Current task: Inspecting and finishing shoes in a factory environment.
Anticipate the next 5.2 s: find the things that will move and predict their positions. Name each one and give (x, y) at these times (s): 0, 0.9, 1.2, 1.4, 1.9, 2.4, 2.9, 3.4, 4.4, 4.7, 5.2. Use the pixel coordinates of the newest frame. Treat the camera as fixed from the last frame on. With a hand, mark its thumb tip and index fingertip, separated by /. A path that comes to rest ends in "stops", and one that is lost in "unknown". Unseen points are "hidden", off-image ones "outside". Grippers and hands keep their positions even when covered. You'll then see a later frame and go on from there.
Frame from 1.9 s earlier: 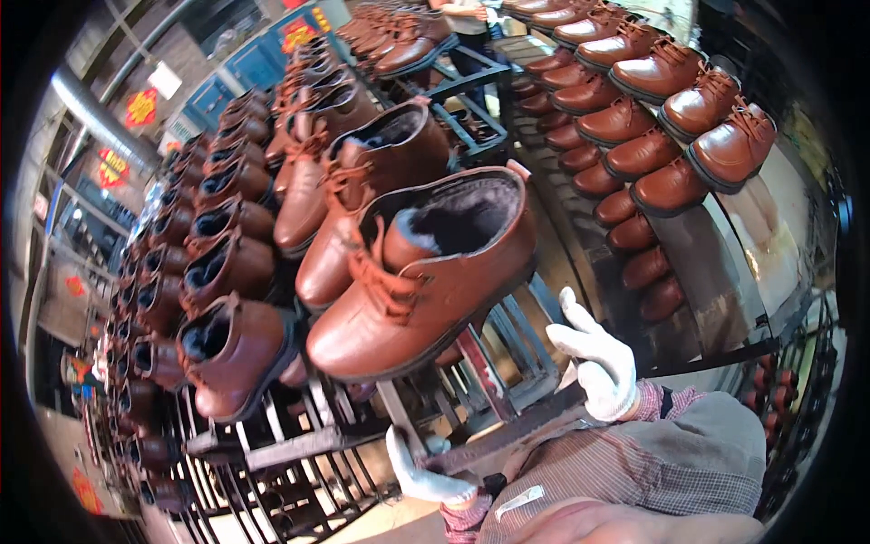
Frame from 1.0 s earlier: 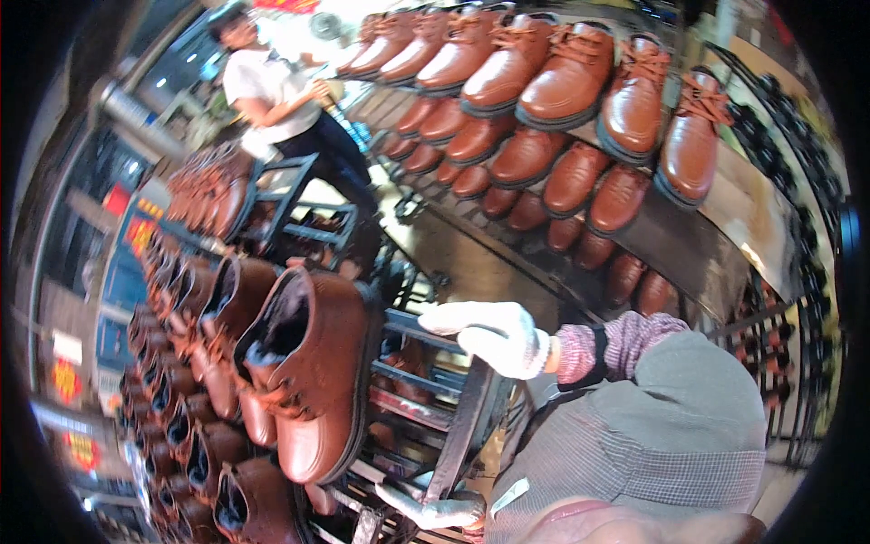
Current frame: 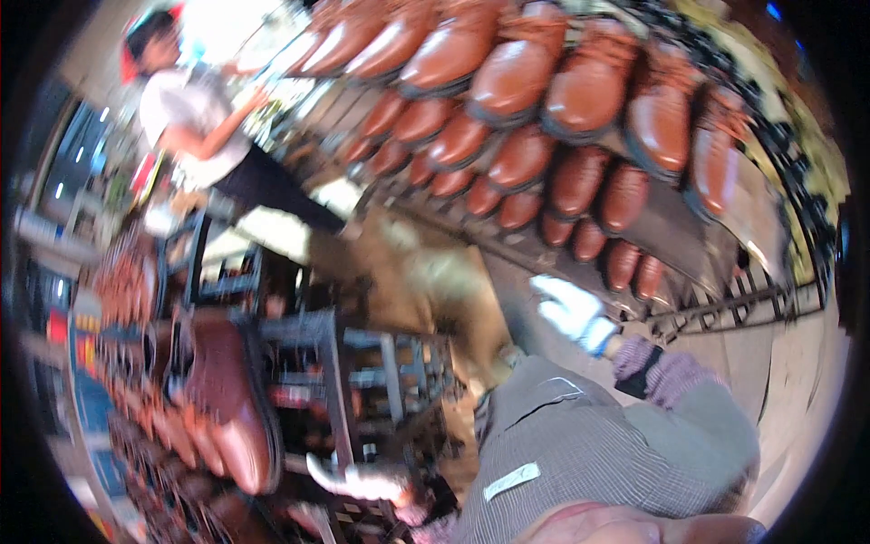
cardboard-lined rack of brown shoes: (510, 156) (543, 140) (538, 129) (533, 136) (554, 170) (584, 176) (676, 257) (750, 289) hidden hidden hidden
left hand: (341, 477)/(306, 459) (358, 228)/(329, 211) (336, 115)/(361, 122) (384, 78)/(402, 76) (484, 167)/(484, 145) (471, 112)/(486, 98) (576, 177)/(579, 196) (500, 70)/(496, 57) (752, 311)/(759, 349) (803, 381)/(786, 369) unknown
right hand: (542, 309)/(536, 284) (698, 227)/(684, 207) (710, 214)/(702, 204) (743, 246)/(727, 224) (728, 272)/(705, 245) (760, 285)/(742, 259) (769, 397)/(769, 376) (751, 317)/(760, 326) (793, 445)/(793, 435) unknown

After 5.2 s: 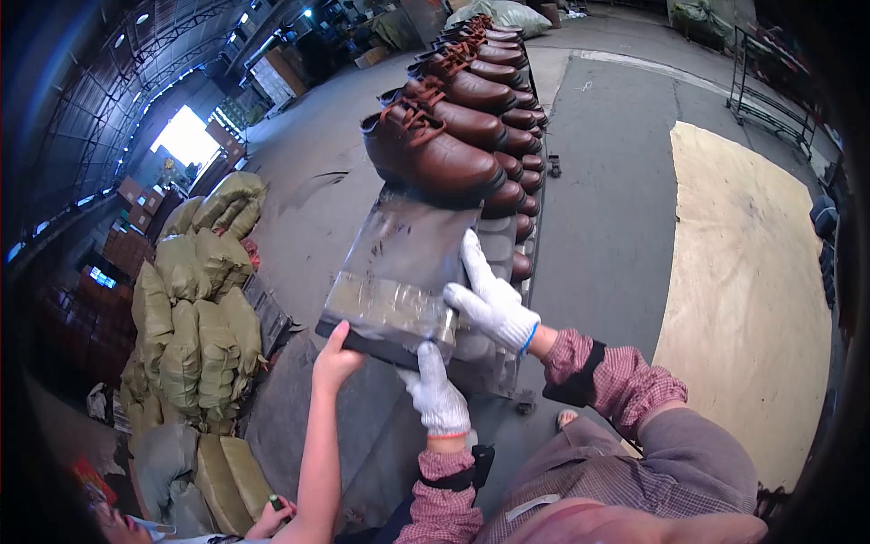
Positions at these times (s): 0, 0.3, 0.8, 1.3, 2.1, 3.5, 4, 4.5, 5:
cardboard-lined rack of brown shoes: (462, 184) (468, 117) (488, 68) (537, 96) hidden hidden hidden hidden hidden
left hand: (421, 343)/(399, 339) (444, 199)/(429, 207) (459, 98)/(465, 115) (514, 142)/(517, 152) (538, 469)/(548, 475) unknown
right hand: (449, 289)/(469, 232) (463, 181)/(479, 155) (631, 267)/(639, 264) (614, 273)/(627, 280) (394, 432)/(381, 438) outside outside outside outside

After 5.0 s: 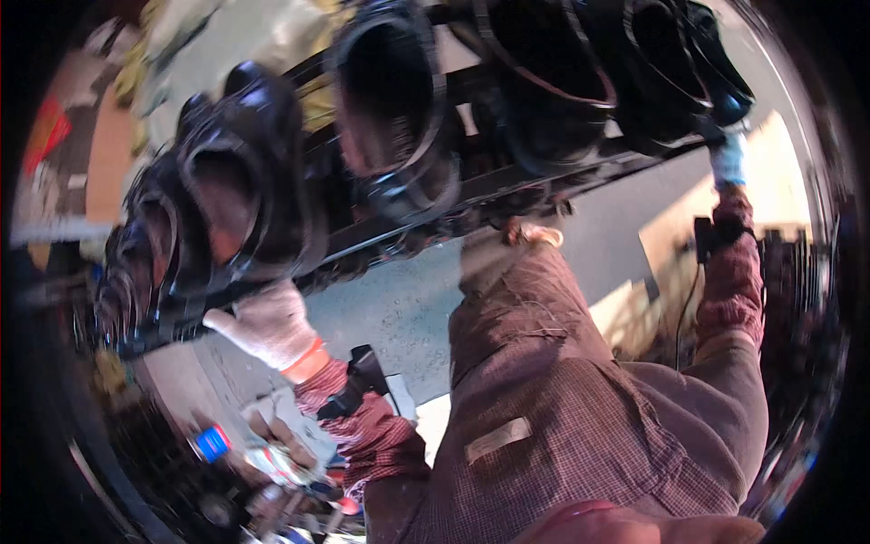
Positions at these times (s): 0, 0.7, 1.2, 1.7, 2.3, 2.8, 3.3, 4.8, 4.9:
metal rack of black shoes: (394, 177) (404, 210) (419, 243) (413, 252) (453, 263) (446, 320) (444, 374) (469, 399) (459, 397)
left hand: (201, 308)/(219, 261) (234, 253)/(193, 248) (231, 276)/(204, 273) (255, 263)/(256, 241) (269, 292)/(285, 256) (338, 337)/(355, 332) (481, 371)/(454, 351) (514, 385)/(483, 370) (509, 391)/(479, 378)
right hand: (713, 130)/(713, 115) (699, 230)/(704, 215) (675, 276)/(679, 263) (652, 328)/(659, 301) (643, 396)/(651, 371) (664, 385)/(671, 362) (657, 385)/(658, 365) (649, 374)/(648, 354) (649, 372)/(649, 352)

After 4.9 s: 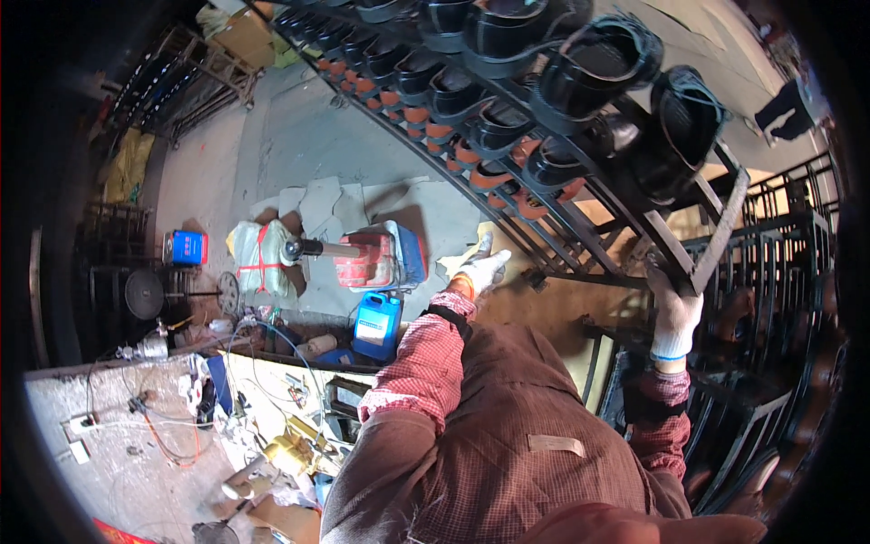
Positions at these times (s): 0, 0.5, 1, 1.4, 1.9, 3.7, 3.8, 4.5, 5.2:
metal rack of black shoes: (489, 116) (460, 109) (456, 58) outside (409, 64) (439, 529) stops
metal rack of brown fur-lined boots: (727, 428) (727, 428) (727, 428) (727, 428) (727, 428) (727, 428) (510, 537) outside outside
left hand: (508, 257)/(487, 239) (472, 257)/(455, 247) (406, 128)/(416, 119) (408, 20)/(427, 17) (420, 14)/(427, 18) (520, 521)/(548, 515) (528, 525)/(554, 517) (485, 523)/(515, 506) (395, 510)/(427, 501)
right hand: (657, 274)/(663, 256) (665, 273)/(669, 254) (666, 272)/(682, 251) (659, 273)/(679, 253) (676, 251)/(680, 237) (376, 504)/(382, 501) (374, 511)/(380, 508) outside outside

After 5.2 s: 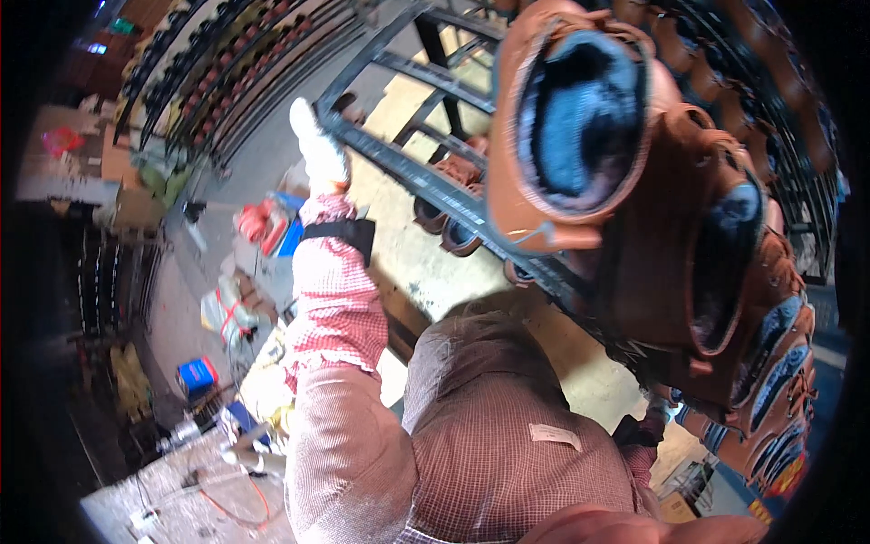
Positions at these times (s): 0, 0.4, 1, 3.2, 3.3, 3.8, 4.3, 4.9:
metal rack of brown fur-lined boots: (612, 258) (601, 273) (551, 328) (423, 411) stops
brown fur-lined lace-up boot: hidden hidden hidden (347, 454) (351, 422) (328, 438) (338, 448) (297, 456)
left hand: (286, 112)/(335, 98) (303, 145)/(316, 136) (294, 180)/(265, 173) (353, 452)/(352, 436) (354, 444)/(353, 428) (325, 454)/(325, 437) (324, 465)/(329, 441) (293, 466)/(288, 467)
right hand: (684, 366)/(677, 357) (708, 324)/(700, 316) (675, 399)/(669, 390) (396, 485)/(376, 482) (389, 485)/(369, 479) (403, 450)/(391, 440) (402, 452)/(387, 445) (398, 437)/(386, 428)

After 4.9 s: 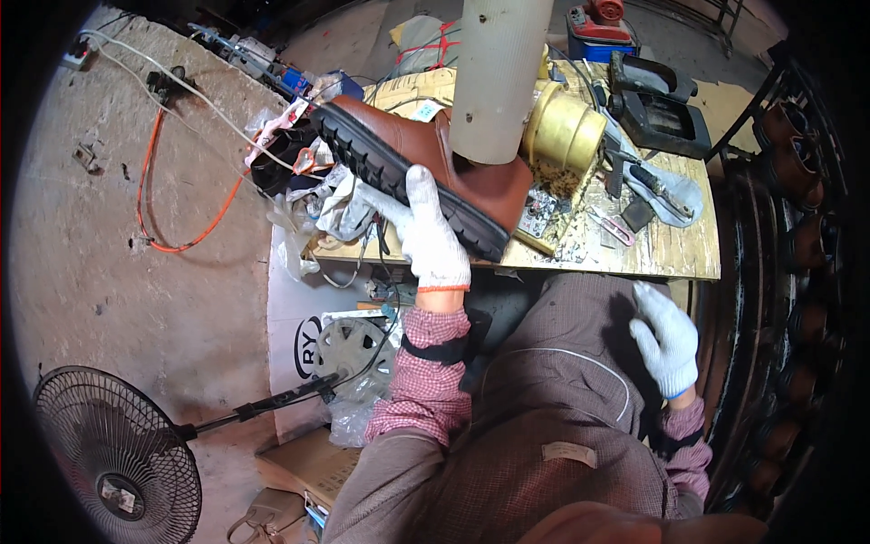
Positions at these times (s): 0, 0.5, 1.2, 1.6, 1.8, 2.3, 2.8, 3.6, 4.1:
brown fur-lined lace-up boot: (428, 174) (436, 195) (419, 188) (452, 262) (465, 252) (443, 244) (437, 246) (472, 265) (435, 250)
left hand: (414, 171)/(363, 184) (416, 190)/(378, 204) (377, 192)/(372, 185) (390, 264)/(432, 229) (425, 250)/(472, 222) (416, 246)/(438, 215) (414, 242)/(450, 210) (416, 272)/(456, 241) (382, 266)/(424, 223)
right hand: (636, 325)/(640, 294) (547, 268)/(517, 232) (617, 362)/(617, 347) (616, 356)/(615, 337) (614, 364)/(614, 346) (614, 356)/(613, 340) (610, 349)/(608, 333) (600, 374)/(601, 359) (607, 378)/(609, 357)

